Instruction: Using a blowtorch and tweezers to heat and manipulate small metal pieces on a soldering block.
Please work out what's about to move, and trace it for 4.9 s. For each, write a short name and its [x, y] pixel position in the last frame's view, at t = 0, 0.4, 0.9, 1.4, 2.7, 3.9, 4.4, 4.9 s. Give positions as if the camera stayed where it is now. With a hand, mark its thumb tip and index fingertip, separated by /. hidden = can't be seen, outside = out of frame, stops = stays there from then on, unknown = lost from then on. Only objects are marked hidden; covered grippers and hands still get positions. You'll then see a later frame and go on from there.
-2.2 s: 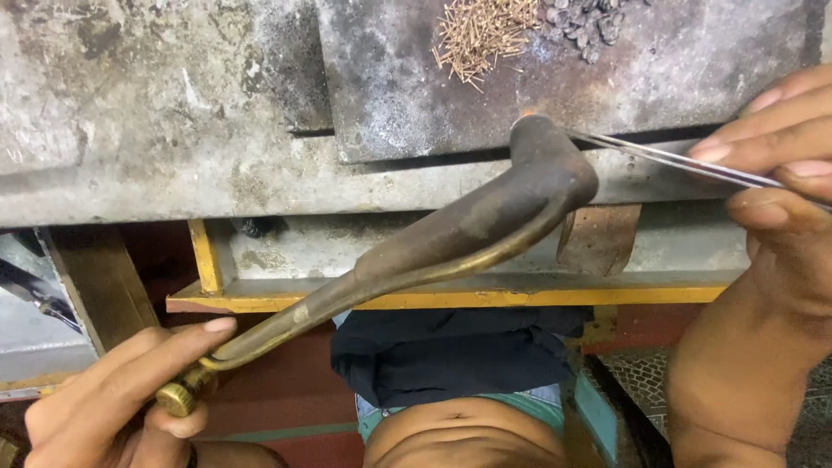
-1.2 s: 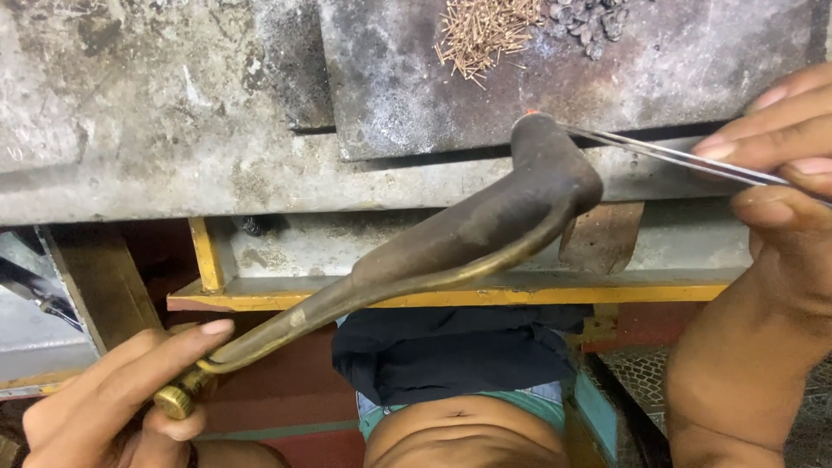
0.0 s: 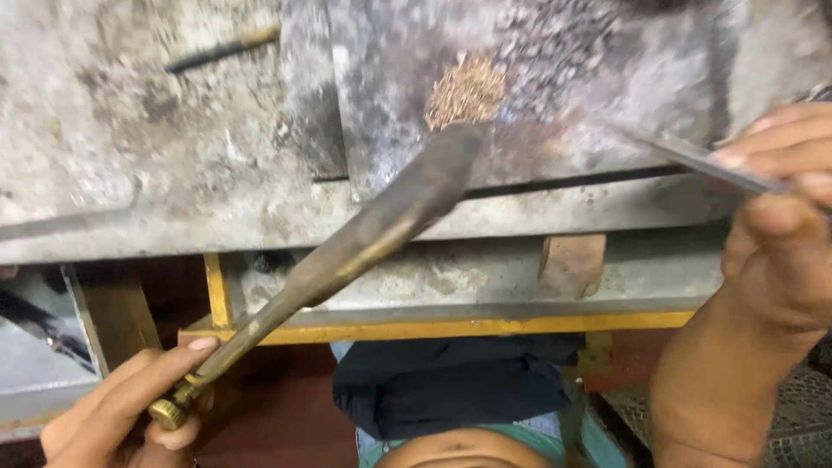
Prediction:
brass and steel blowtorch: [331, 263] [303, 224] [296, 215] [299, 215] [389, 268] [398, 282] [401, 282] [335, 282]
long steel tweezers: [718, 169] outside [782, 158] [801, 190] [713, 217] [699, 212] [698, 214] [686, 210]
tiny metal cap with pin: [569, 116] outside hidden hidden hidden hidden hidden hidden
tiny grey metal cap: hidden hidden hidden [617, 100] [534, 158] hidden [514, 152] [514, 152]
left hand: [169, 383]/[205, 342] [188, 390]/[207, 322] [182, 394]/[198, 320] [182, 386]/[203, 319] [195, 396]/[249, 338] [188, 381]/[248, 346] [186, 404]/[249, 343] [162, 412]/[200, 348]
right hand: [765, 196]/[762, 186] outside [711, 138]/[757, 148] [723, 192]/[792, 170] [665, 222]/[731, 213] [668, 224]/[730, 199] [676, 224]/[724, 202] [683, 225]/[716, 203]

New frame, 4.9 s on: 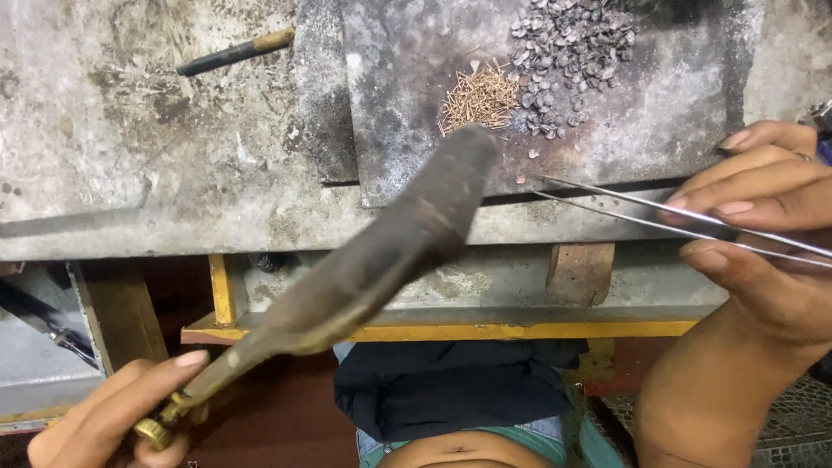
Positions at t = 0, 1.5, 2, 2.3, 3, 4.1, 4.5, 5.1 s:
brass and steel blowtorch: [341, 286] [263, 244] [404, 265] [400, 265] [399, 272] [411, 300] [421, 295] [422, 294]
long steel tweezers: [695, 225] [720, 116] [740, 235] [743, 259] [750, 262] [693, 246] [690, 246] [685, 246]
left hand: [169, 412]/[207, 349] [135, 389]/[168, 336] [220, 416]/[247, 337] [227, 411]/[250, 342] [216, 384]/[250, 348] [198, 407]/[258, 347] [201, 382]/[260, 343] [207, 379]/[260, 342]
right hand: [692, 240]/[725, 220] [691, 125]/[690, 135] [754, 230]/[801, 251] [756, 257]/[808, 276] [765, 268]/[806, 286] [696, 254]/[729, 259] [696, 261]/[723, 255] [694, 257]/[710, 263]

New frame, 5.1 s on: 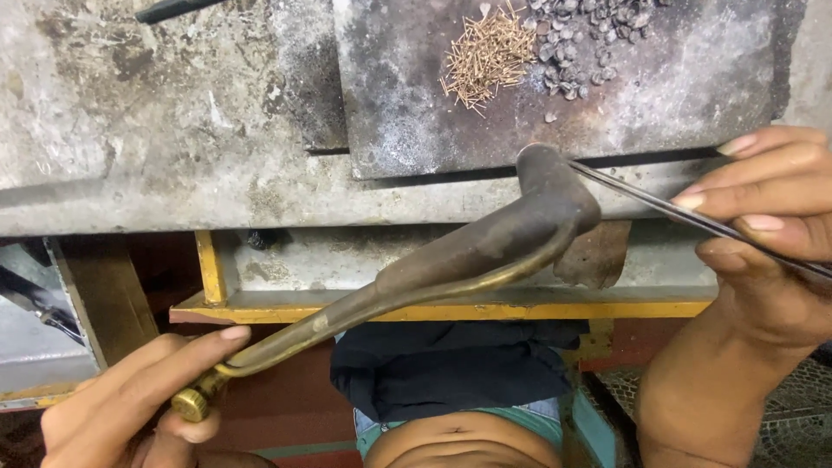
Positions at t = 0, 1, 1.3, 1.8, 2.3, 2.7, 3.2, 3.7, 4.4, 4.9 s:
brass and steel blowtorch: [419, 277] [428, 272] [427, 270] [423, 272] [423, 273] [423, 274] [427, 274] [318, 252] [224, 229] [210, 221]
long steel tweezers: [712, 226] [707, 224] [707, 224] [703, 223] [701, 223] [703, 226] [701, 226] [728, 200] [826, 166] outside
tiny grey metal cap: [541, 127] [541, 127] [541, 127] hidden hidden hidden hidden [578, 161] [686, 182] hidden
left hand: [180, 371]/[239, 331] [200, 361]/[245, 326] [194, 377]/[243, 324] [196, 359]/[243, 326] [198, 361]/[247, 323] [196, 367]/[245, 326] [194, 368]/[246, 327] [146, 385]/[180, 324] [180, 417]/[166, 320] [170, 405]/[192, 341]
right hand: [723, 238]/[740, 245] [724, 244]/[739, 237] [724, 250]/[743, 235] [720, 257]/[736, 238] [727, 255]/[746, 236] [732, 257]/[745, 243] [733, 252]/[755, 236] [814, 213]/[734, 225] outside outside

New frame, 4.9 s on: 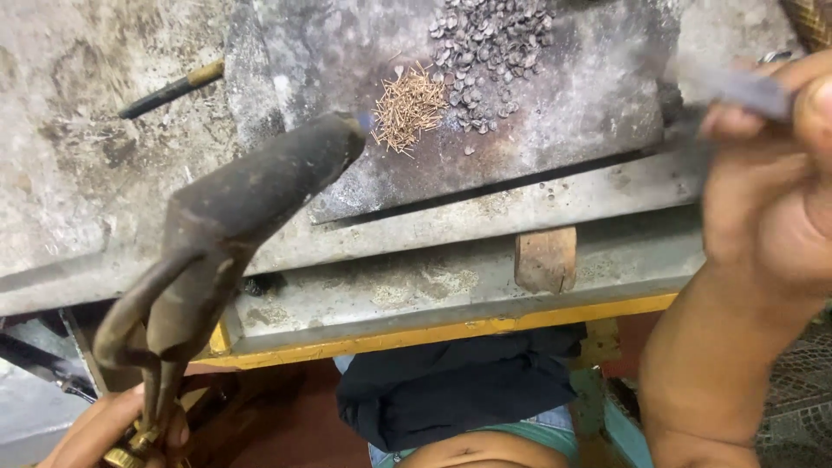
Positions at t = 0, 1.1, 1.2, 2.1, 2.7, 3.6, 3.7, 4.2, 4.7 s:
brass and steel blowtorch: [202, 273] [275, 260] [284, 261] [354, 282] [365, 278] [214, 253] [235, 257] [249, 259] [236, 259]
long steel tweezers: [754, 91] [670, 192] [666, 191] [653, 190] [663, 173] [613, 226] [603, 226] [669, 197] [670, 178]
tiny copper pin: hidden hidden hidden hidden hidden [407, 149] [397, 154] [493, 147] [489, 143]
left hand: [176, 450]/[193, 387] [155, 431]/[180, 363] [160, 431]/[184, 364] [164, 423]/[216, 367] [183, 402]/[225, 358] [122, 423]/[149, 366] [121, 422]/[155, 366] [127, 425]/[160, 366] [157, 433]/[172, 357]
right hand: [805, 85]/[798, 79] [615, 190]/[668, 176] [616, 184]/[663, 183] [617, 198]/[673, 179] [644, 179]/[702, 156] [541, 217]/[604, 209] [532, 214]/[589, 218] [653, 213]/[670, 205] [692, 167]/[726, 171]

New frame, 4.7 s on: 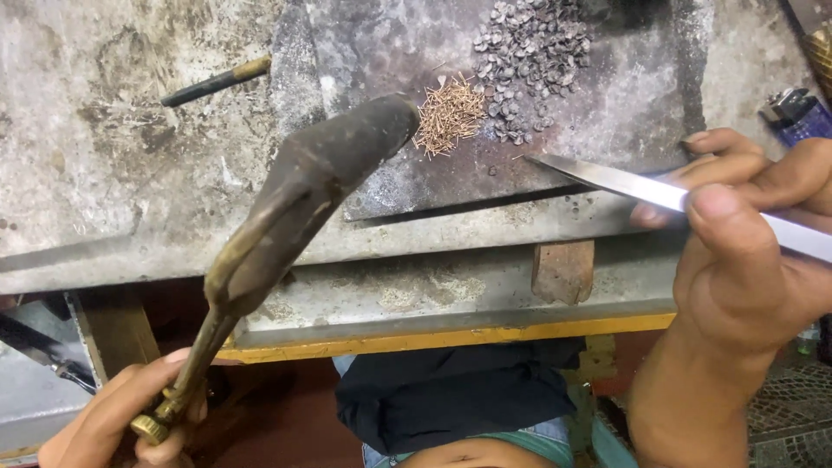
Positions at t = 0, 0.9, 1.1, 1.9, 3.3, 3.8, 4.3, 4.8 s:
brass and steel blowtorch: [260, 254] [267, 253] [269, 256] [261, 258] [265, 253] [274, 243] [279, 243] [275, 265]
long steel tweezers: [689, 202] [602, 49] [601, 48] [594, 46] [765, 156] [722, 186] [725, 155] [732, 42]
left hand: [172, 420]/[194, 346] [153, 405]/[187, 355] [146, 399]/[180, 358] [155, 408]/[185, 361] [139, 403]/[181, 360] [154, 400]/[191, 345] [156, 392]/[192, 344] [159, 415]/[192, 367]
right hand: [711, 192]/[742, 198] [606, 14]/[614, 64] unknown

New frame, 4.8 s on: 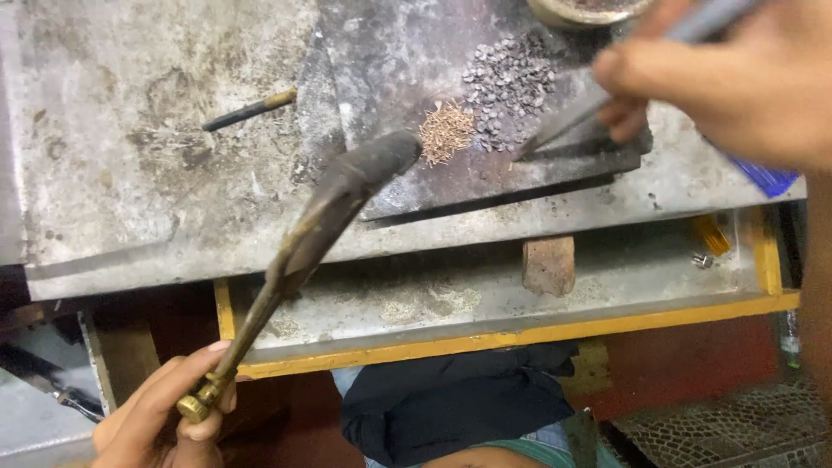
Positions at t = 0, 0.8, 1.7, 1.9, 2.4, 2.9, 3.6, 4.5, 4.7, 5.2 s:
brass and steel blowtorch: [299, 256] [382, 273] [399, 275] [402, 275] [402, 278] [405, 275] [405, 276] [405, 278] [405, 278] [384, 287]
long steel tweezers: [650, 65] [655, 193] [631, 191] [627, 190] [626, 192] [621, 194] stops
tiny copper pin: [514, 161] [496, 180] hidden hidden hidden hidden hidden hidden hidden hidden
left hand: [201, 382]/[227, 344] [239, 399]/[262, 344] [249, 369]/[273, 333] [247, 365]/[277, 335] [239, 367]/[274, 334] [250, 362]/[276, 331] [248, 362]/[277, 332] [244, 362]/[276, 333] [247, 367]/[275, 336] [213, 406]/[257, 345]
right hand: [598, 59]/[603, 106] [623, 196]/[655, 187] [629, 195]/[657, 184] [633, 195]/[656, 184] [635, 200]/[650, 196] [636, 201]/[639, 202] [639, 200]/[643, 198] [639, 205]/[643, 199] stops

